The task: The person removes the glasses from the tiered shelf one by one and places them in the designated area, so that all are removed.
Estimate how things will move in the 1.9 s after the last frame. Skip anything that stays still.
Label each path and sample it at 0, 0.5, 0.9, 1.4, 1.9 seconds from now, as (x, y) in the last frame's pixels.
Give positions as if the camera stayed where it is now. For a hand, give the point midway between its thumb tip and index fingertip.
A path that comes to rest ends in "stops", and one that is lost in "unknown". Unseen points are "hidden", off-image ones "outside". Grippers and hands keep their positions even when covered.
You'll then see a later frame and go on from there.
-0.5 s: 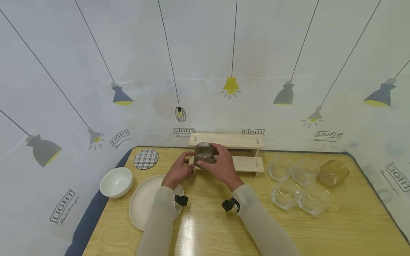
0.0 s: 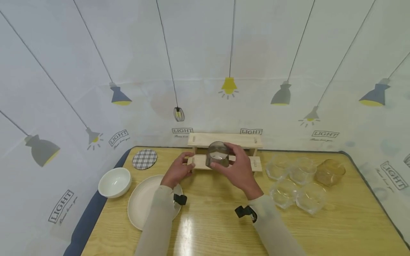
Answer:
smoky gray glass cup: (218, 155) (244, 164) (271, 170) (314, 177) (351, 189)
right hand: (218, 152) (243, 161) (271, 167) (313, 173) (351, 181)

